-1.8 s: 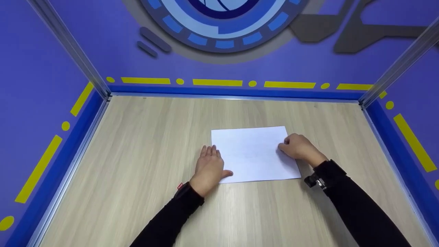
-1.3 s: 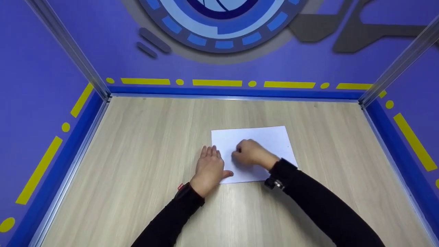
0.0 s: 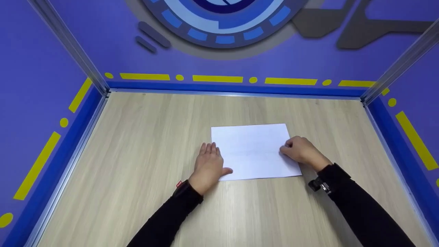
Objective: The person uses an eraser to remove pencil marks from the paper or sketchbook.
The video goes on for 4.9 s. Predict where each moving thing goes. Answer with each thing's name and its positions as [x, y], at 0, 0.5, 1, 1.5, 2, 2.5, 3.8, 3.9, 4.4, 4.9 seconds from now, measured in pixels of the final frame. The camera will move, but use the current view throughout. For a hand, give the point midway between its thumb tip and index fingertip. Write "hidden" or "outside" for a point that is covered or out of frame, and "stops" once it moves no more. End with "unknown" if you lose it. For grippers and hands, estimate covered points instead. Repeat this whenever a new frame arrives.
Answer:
small eraser: [287, 146] [287, 146] [247, 146] [226, 147] [264, 146] [290, 147] [225, 149] [230, 150] [279, 148] [282, 148]
right hand: [289, 153] [288, 153] [249, 152] [227, 156] [266, 153] [292, 154] [228, 158] [232, 158] [279, 156] [281, 155]

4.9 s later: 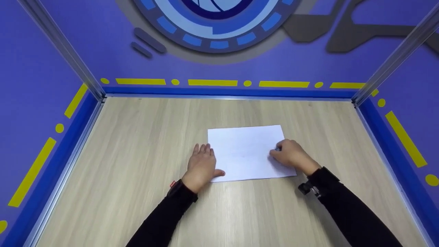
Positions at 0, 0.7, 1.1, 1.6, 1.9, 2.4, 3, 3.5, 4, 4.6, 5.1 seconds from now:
small eraser: [277, 149] [221, 150] [238, 150] [287, 149] [285, 148] [240, 152] [228, 153] [225, 155] [256, 152] [274, 149] [224, 157]
right hand: [276, 156] [223, 157] [241, 158] [286, 157] [283, 155] [241, 160] [227, 160] [229, 164] [259, 160] [276, 156] [228, 165]

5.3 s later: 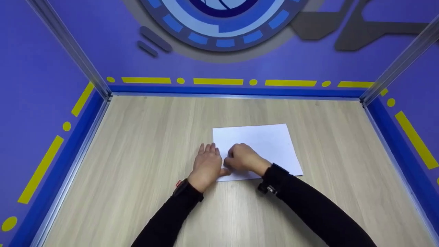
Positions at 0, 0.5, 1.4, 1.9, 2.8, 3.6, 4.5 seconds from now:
small eraser: [230, 156] [271, 153] [275, 149] [237, 151] [293, 149] [238, 150] [288, 149]
right hand: [233, 165] [273, 160] [276, 157] [241, 159] [295, 155] [240, 157] [290, 156]

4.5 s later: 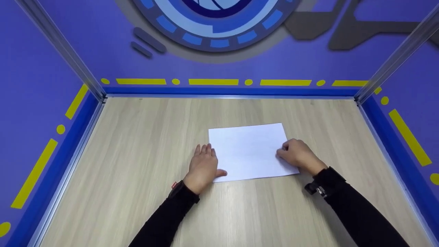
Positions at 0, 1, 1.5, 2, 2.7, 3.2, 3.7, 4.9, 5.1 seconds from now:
small eraser: [283, 149] [235, 143] [246, 142] [280, 142] [243, 146] [233, 150] [270, 145] [227, 151] [234, 149]
right hand: [286, 156] [238, 151] [249, 149] [282, 148] [245, 153] [237, 158] [271, 153] [231, 158] [238, 157]

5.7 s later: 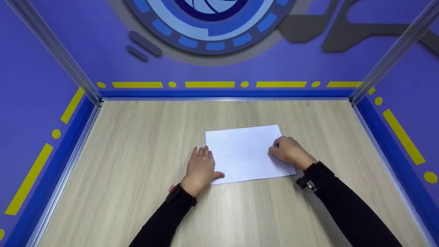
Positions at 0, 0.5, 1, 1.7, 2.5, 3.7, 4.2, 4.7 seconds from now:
small eraser: [275, 146] [269, 142] [224, 138] [247, 136] [271, 136] [250, 136] [279, 134] [270, 134]
right hand: [275, 153] [269, 149] [227, 145] [249, 142] [272, 141] [251, 143] [279, 141] [270, 141]

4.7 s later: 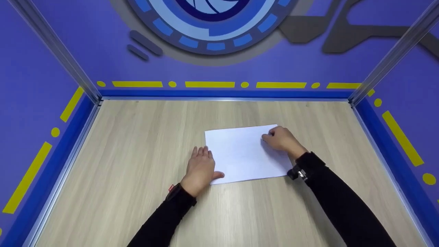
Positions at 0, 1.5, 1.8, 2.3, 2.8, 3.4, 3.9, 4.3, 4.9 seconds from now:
white sheet of paper: [247, 153] [269, 153] [264, 156] [252, 159] [253, 160] [252, 159] [240, 153] stops
small eraser: [270, 134] [282, 134] [277, 137] [257, 135] [258, 137] [286, 140] [264, 147] [230, 153] [272, 148]
right hand: [269, 141] [282, 142] [276, 143] [257, 142] [259, 145] [287, 145] [263, 154] [233, 160] [271, 156]

